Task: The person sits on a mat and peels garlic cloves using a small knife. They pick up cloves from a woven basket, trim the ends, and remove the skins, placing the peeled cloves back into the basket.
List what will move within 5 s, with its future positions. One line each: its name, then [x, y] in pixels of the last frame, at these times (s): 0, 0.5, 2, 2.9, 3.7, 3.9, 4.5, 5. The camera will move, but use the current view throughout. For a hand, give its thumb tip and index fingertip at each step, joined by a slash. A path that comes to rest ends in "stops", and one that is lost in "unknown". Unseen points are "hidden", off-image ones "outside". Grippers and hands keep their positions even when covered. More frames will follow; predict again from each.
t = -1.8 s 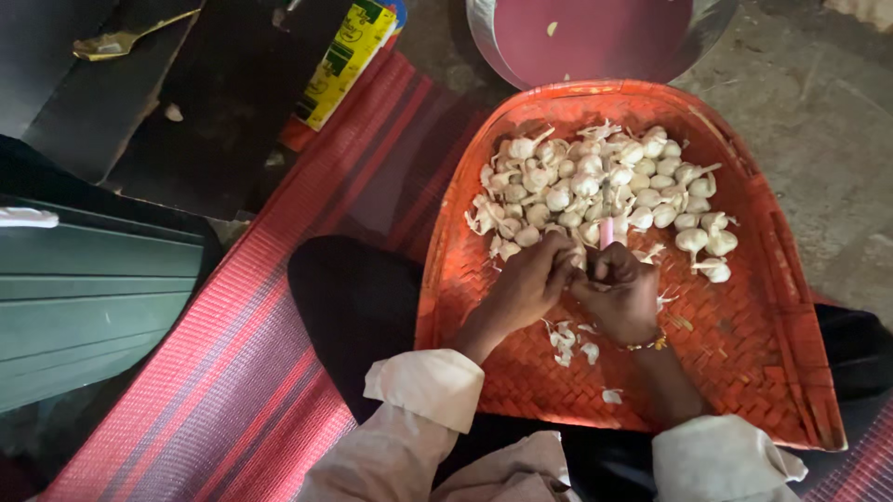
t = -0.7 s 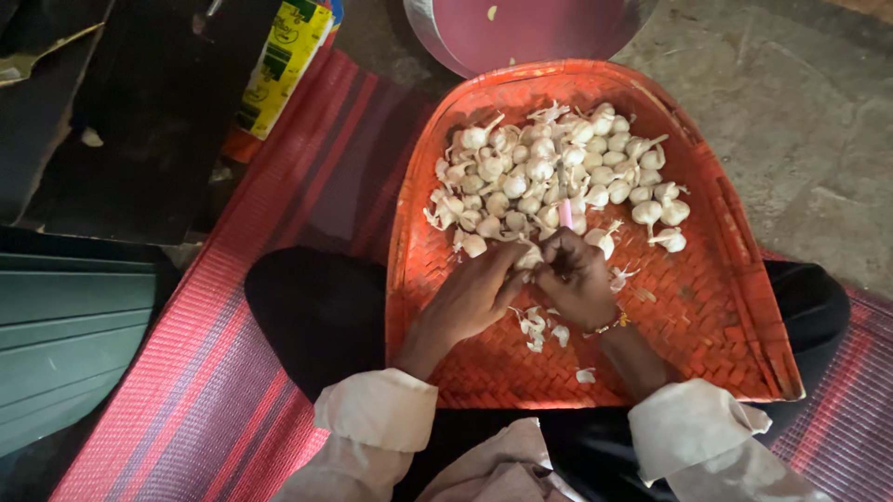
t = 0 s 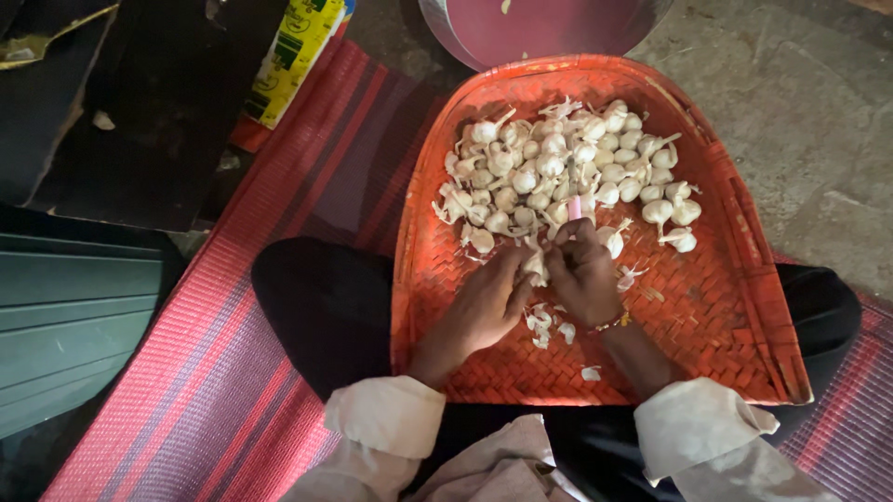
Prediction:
white garlic bulb: [534, 264] [520, 265] [512, 279] [455, 264] [506, 274] [504, 267] [507, 276] [499, 274]
left hand: [531, 279]/[530, 253] [514, 251]/[518, 271] [497, 256]/[528, 272] [437, 242]/[460, 244] [498, 273]/[504, 271] [495, 270]/[502, 260] [508, 271]/[507, 261] [502, 272]/[506, 266]
right hand: [548, 247]/[556, 244] [519, 273]/[527, 257] [539, 245]/[541, 293] [527, 302]/[497, 270] [530, 266]/[525, 259] [523, 272]/[517, 254] [521, 267]/[512, 259] [515, 275]/[510, 260]

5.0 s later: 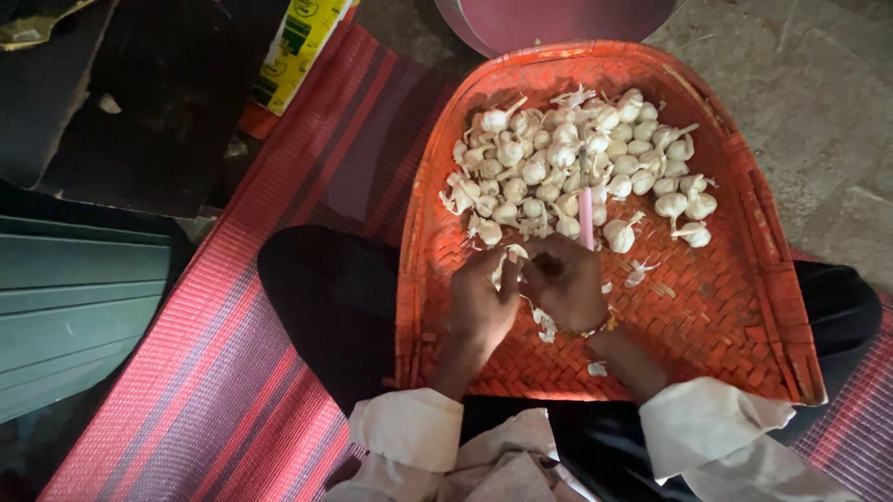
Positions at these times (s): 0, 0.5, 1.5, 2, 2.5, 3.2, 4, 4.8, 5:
white garlic bulb: [509, 261] [506, 260] [507, 262] [527, 261] [531, 264] [522, 234] [528, 216] [550, 215] [553, 218]
left hand: [512, 259]/[516, 253] [503, 257]/[515, 253] [484, 237]/[498, 230] [524, 265]/[517, 236] [533, 239]/[526, 241] [506, 211]/[533, 216] [509, 205]/[520, 207] [556, 237]/[549, 188] [554, 239]/[557, 201]
right hand: [526, 262]/[521, 246] [533, 261]/[521, 253] [558, 229]/[547, 230] [535, 248]/[537, 252] [534, 253]/[540, 274] [632, 189]/[627, 206] [685, 51]/[655, 88] [564, 211]/[570, 214] [572, 218]/[584, 235]

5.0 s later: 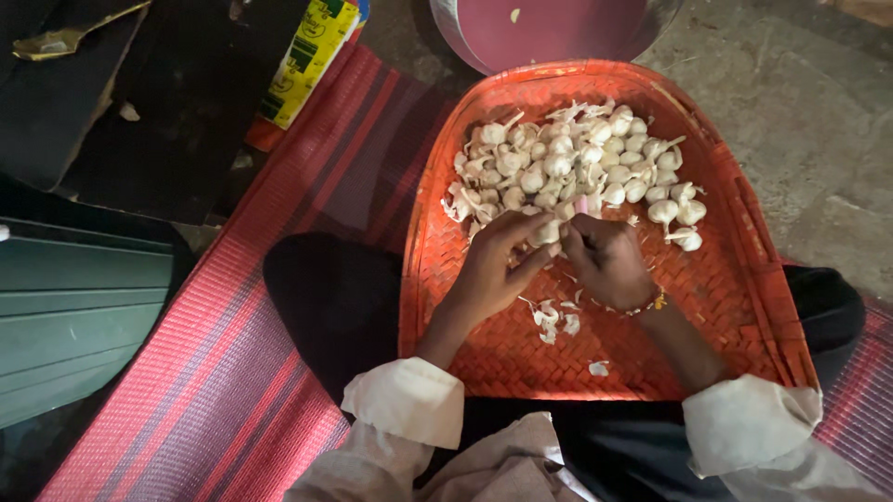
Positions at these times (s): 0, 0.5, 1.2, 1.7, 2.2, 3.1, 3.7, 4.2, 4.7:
white garlic bulb: [548, 231] [550, 223] [547, 242] [542, 246] [554, 236] [538, 238] [533, 260] [534, 253] [538, 265]
left hand: [549, 251]/[552, 215] [528, 228]/[549, 207] [536, 239]/[540, 254] [516, 237]/[535, 234] [543, 242]/[542, 236] [550, 257]/[532, 227] [522, 251]/[538, 281] [525, 249]/[528, 259] [531, 252]/[532, 270]
right hand: [566, 232]/[578, 249] [591, 222]/[591, 240] [534, 257]/[540, 251] [547, 255]/[539, 242] [564, 245]/[542, 226] [544, 258]/[551, 257] [557, 259]/[550, 283] [546, 260]/[540, 242] [544, 269]/[547, 269]

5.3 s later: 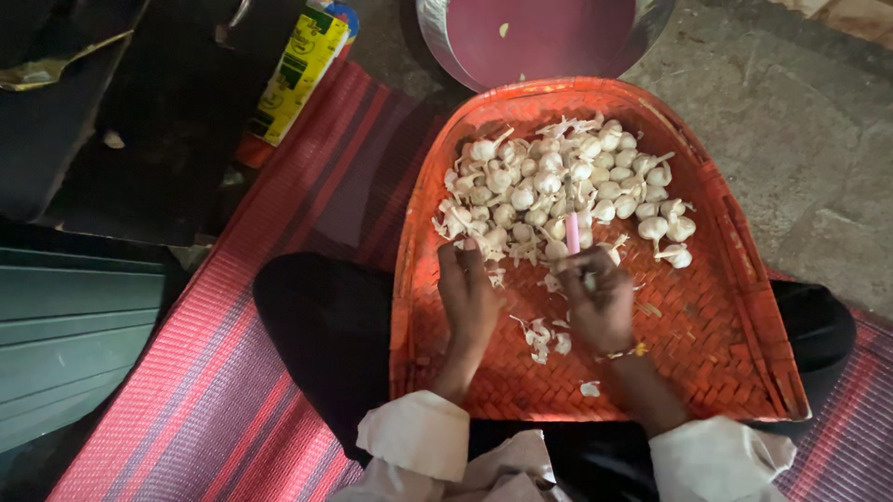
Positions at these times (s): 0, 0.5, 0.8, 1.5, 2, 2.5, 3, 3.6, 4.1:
white garlic bulb: [527, 270] [523, 266] [521, 263] [541, 281] [538, 275] [541, 277] [528, 289] [539, 286] [548, 279]
left hand: [471, 251]/[478, 253] [492, 259]/[500, 252] [514, 268]/[522, 253] [539, 293]/[540, 276] [534, 285]/[535, 248] [537, 297]/[546, 285] [530, 302]/[518, 314] [546, 310]/[541, 296] [550, 285]/[552, 306]
right hand: [564, 261]/[562, 266] [648, 221]/[660, 216] [660, 222]/[677, 214] [542, 298]/[545, 268] [545, 288]/[548, 265] [544, 293]/[541, 269] [540, 305]/[535, 280] [540, 286]/[544, 287] [566, 268]/[543, 278]

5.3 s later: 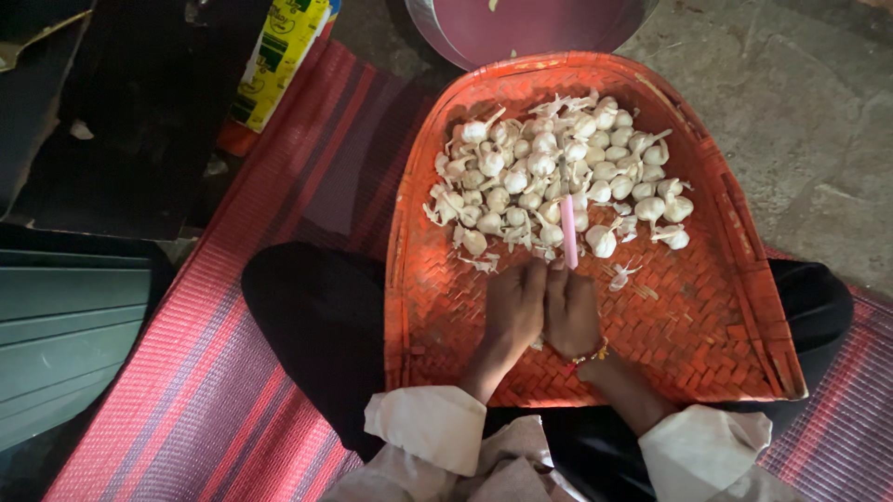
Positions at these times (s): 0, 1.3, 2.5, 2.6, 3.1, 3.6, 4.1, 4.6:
white garlic bulb: hidden [510, 244] [509, 244] [509, 242] [535, 240] [552, 252] [555, 264] [549, 265]
left hand: [543, 258]/[546, 280] [489, 231]/[524, 238] [492, 227]/[504, 240] [493, 228]/[504, 238] [520, 244]/[529, 227] [542, 269]/[547, 242] [546, 278]/[549, 254] [536, 268]/[545, 255]
right hand: [555, 262]/[545, 292] [593, 244]/[564, 247] [638, 274]/[652, 246] [632, 278]/[629, 256] [585, 295]/[584, 269] [565, 266]/[566, 250] [557, 277]/[575, 271] [557, 272]/[562, 254]

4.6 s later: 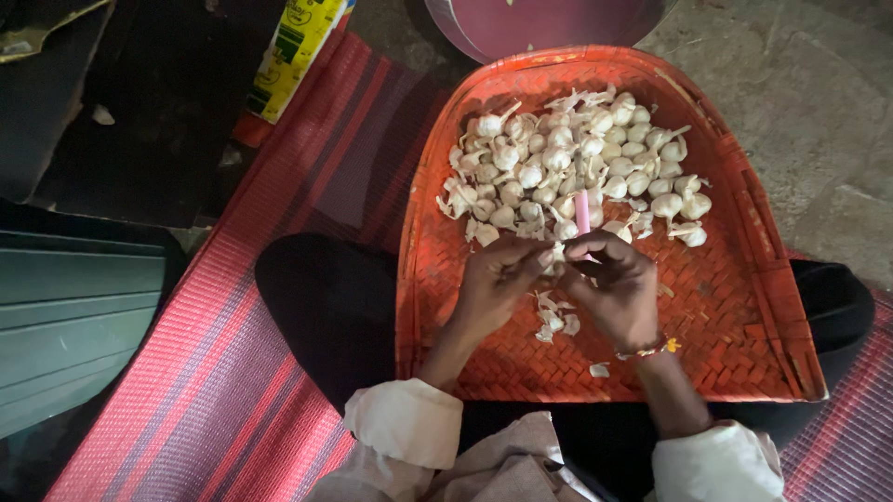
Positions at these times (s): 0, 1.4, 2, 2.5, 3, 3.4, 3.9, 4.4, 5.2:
white garlic bulb: [554, 258] [555, 247] [557, 256] [552, 249] [557, 261] [553, 269] [546, 246] [546, 262] [549, 275]
left hand: [541, 261]/[551, 248] [543, 260]/[550, 237] [554, 266]/[563, 262] [544, 254]/[547, 234] [556, 264]/[556, 249] [553, 274]/[556, 268] [533, 256]/[542, 258] [547, 266]/[542, 279] [545, 260]/[551, 291]
right hand: [562, 265]/[567, 248] [567, 250]/[571, 246] [573, 244]/[552, 273] [558, 244]/[549, 253] [580, 246]/[557, 261] [572, 254]/[560, 267] [551, 259]/[553, 255] [555, 272]/[553, 262] [550, 282]/[548, 275]

